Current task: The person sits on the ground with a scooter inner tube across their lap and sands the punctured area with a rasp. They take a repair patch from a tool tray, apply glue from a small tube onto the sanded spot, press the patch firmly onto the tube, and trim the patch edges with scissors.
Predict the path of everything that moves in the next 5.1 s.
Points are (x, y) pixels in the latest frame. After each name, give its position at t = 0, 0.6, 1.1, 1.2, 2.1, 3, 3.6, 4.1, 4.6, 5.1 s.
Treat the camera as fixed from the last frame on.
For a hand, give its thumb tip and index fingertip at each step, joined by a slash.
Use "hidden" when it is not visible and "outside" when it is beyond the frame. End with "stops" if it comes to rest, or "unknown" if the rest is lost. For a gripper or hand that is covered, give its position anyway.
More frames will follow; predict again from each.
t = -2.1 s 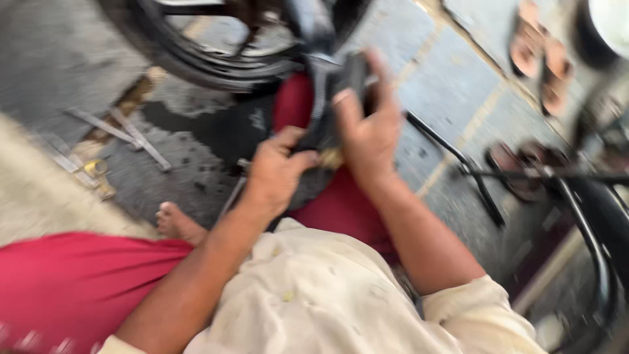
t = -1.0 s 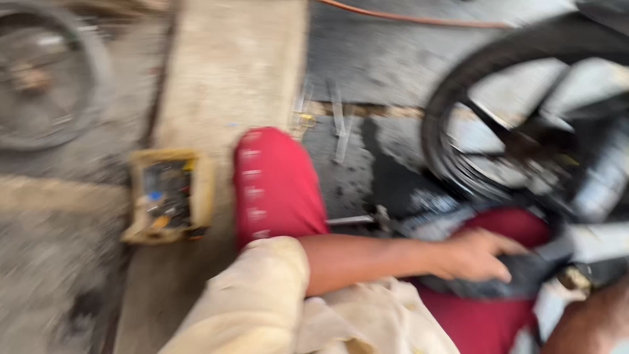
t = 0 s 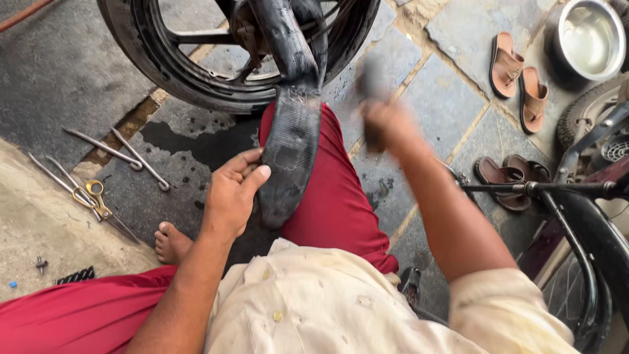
black rubber inner tube: (293, 136) (292, 129) (306, 124) (308, 112) (316, 111) (307, 122) (305, 112) (314, 111) (270, 170) (230, 235)
dark sanding rasp with wooden core: (374, 103) (365, 121) (332, 183) (331, 167) (330, 168) (333, 176) (326, 151) (326, 128) (248, 142) (84, 342)
left hand: (267, 171)/(268, 149) (281, 166)/(276, 141) (302, 175)/(301, 164) (305, 173)/(308, 162) (307, 168)/(313, 146) (303, 169)/(308, 157) (307, 170)/(311, 158) (305, 173)/(311, 147) (237, 172)/(201, 137) (118, 318)/(72, 345)
right hand: (359, 137)/(351, 123) (367, 109)/(363, 103) (325, 176)/(354, 127) (315, 163)/(340, 119) (328, 158)/(345, 119) (329, 166)/(343, 127) (322, 145)/(336, 112) (330, 110)/(336, 88) (254, 117)/(232, 73) (121, 244)/(87, 230)

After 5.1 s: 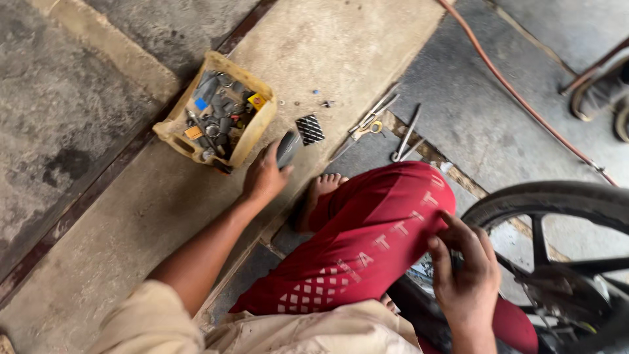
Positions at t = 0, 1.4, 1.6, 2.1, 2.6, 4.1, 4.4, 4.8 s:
dark sanding rasp with wooden core: (287, 149) (261, 169) (261, 169) (261, 169) (261, 169) hidden hidden hidden
black and blue repair patch sheet: (310, 130) (310, 130) (310, 130) (301, 125) (258, 109) (234, 107) stops
brass-handled scissors: (359, 133) (359, 133) (359, 133) (359, 133) (359, 133) (411, 117) (528, 272) outside
left hand: (294, 165)/(278, 135) (242, 128)/(236, 121) (327, 154)/(333, 142) (343, 145)/(330, 124) (259, 119)/(258, 119) (392, 126)/(380, 129) (443, 236)/(446, 221) (446, 317)/(460, 310)
right hand: (433, 236)/(448, 213) (434, 248)/(447, 223) (428, 264)/(438, 239) (421, 283)/(428, 263) (416, 270)/(420, 250) (470, 249)/(488, 226) (562, 304)/(599, 283) outside

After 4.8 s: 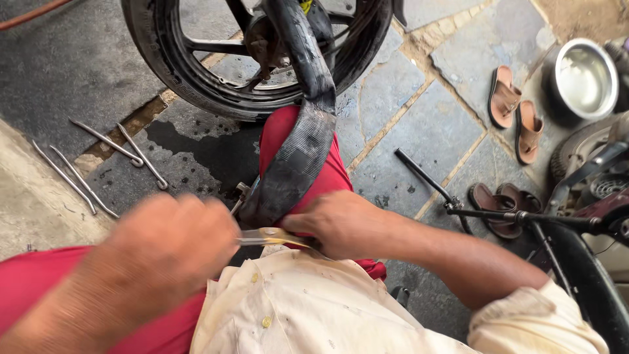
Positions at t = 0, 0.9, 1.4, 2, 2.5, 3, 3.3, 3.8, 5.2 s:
brass-handled scissors: (270, 236) (291, 205) (287, 206) (282, 201) (308, 181) (277, 200) (292, 198) (280, 204) outside
left hand: (211, 252)/(205, 236) (243, 188)/(246, 178) (244, 197)/(244, 184) (237, 181)/(239, 176) (235, 191)/(234, 183) (235, 183)/(238, 177) (245, 198)/(246, 187) (237, 187)/(238, 180) outside
right hand: (306, 253)/(297, 233) (289, 238)/(304, 200) (293, 215)/(301, 190) (285, 224)/(296, 195) (319, 202)/(317, 177) (280, 220)/(290, 195) (301, 211)/(299, 188) (285, 225)/(294, 198) (209, 270)/(181, 269)

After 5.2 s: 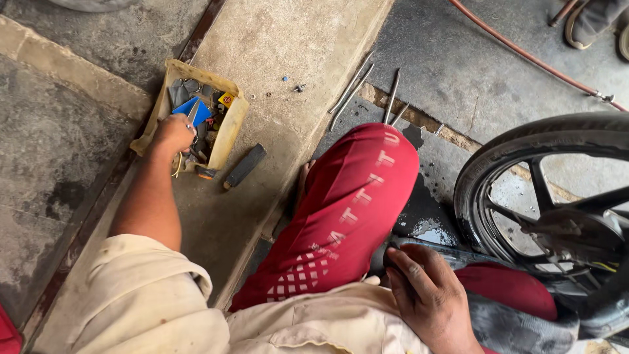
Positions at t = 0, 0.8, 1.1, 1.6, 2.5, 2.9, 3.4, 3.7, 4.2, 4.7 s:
brass-handled scissors: (187, 128) (166, 143) (166, 143) (166, 143) (166, 143) (166, 143) (166, 143) hidden hidden hidden
red and yellow glue tube: (226, 100) (226, 100) (226, 100) (226, 100) (226, 100) (230, 109) (261, 86) (425, 241) (434, 310) (429, 318)
left hand: (195, 123)/(193, 124) (215, 136)/(213, 130) (176, 101)/(173, 99) (225, 129)/(226, 133) (234, 98)/(228, 122) (230, 98)/(230, 118) (270, 99)/(264, 91) (411, 239)/(415, 238) (428, 321)/(447, 306) (424, 332)/(430, 313)
right hand: (391, 272)/(394, 252) (398, 260)/(397, 238) (390, 257)/(389, 234) (391, 254)/(391, 230) (389, 252)/(390, 233) (388, 254)/(389, 234) (409, 248)/(417, 225) (461, 279)/(481, 262) (452, 325)/(465, 315) (455, 331)/(465, 319)

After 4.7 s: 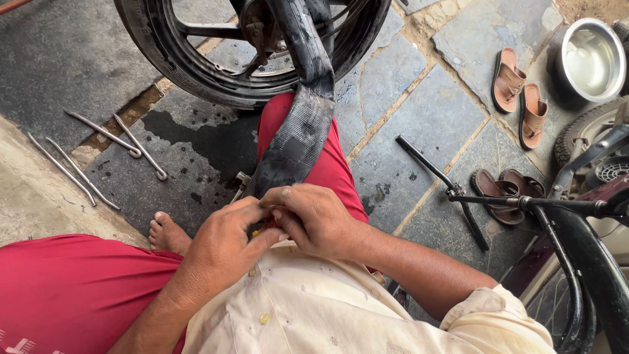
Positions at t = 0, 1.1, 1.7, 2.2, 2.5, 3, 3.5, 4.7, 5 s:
red and yellow glue tube: (265, 227) (339, 167) (338, 113) (336, 116) (337, 114) (340, 116) (339, 119) (273, 168) (275, 186)
left hand: (281, 233)/(274, 215) (300, 194)/(279, 169) (287, 123)/(279, 138) (289, 123)/(280, 139) (290, 123)/(283, 141) (292, 124)/(285, 140) (294, 124)/(287, 140) (288, 175)/(272, 156) (290, 197)/(281, 168)
right hand: (275, 212)/(265, 200) (349, 166)/(337, 165) (344, 109)/(343, 115) (338, 112)/(342, 123) (338, 111)/(341, 118) (341, 114)/(347, 124) (337, 117)/(347, 125) (351, 151)/(348, 152) (324, 177)/(308, 156)

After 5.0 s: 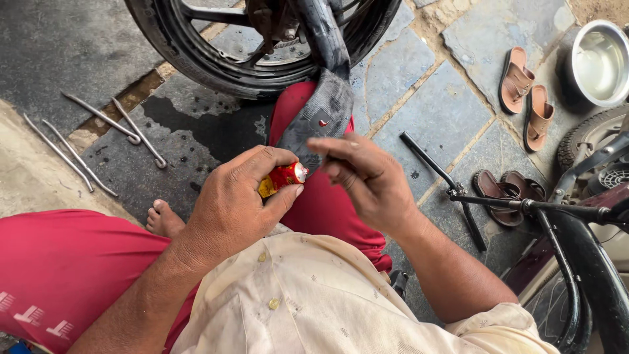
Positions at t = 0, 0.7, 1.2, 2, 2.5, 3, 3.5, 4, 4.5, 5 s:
red and yellow glue tube: (282, 178) (278, 188) (266, 193) (253, 219) (230, 261) (231, 259) (221, 235) outside hidden hidden
left hand: (296, 189)/(289, 160) (291, 198)/(290, 171) (275, 205)/(271, 180) (251, 221)/(263, 212) (242, 246)/(259, 254) (236, 253)/(253, 249) (225, 255)/(201, 227) (9, 352)/outside (150, 175)/(136, 167) (294, 122)/(283, 134)
right hand: (331, 171)/(316, 148) (305, 189)/(306, 173) (289, 193)/(295, 180) (274, 214)/(259, 217) (267, 249)/(245, 250) (264, 250)/(240, 247) (231, 213)/(252, 218) (282, 150)/(293, 152) (319, 163)/(320, 128) (307, 169)/(308, 130)

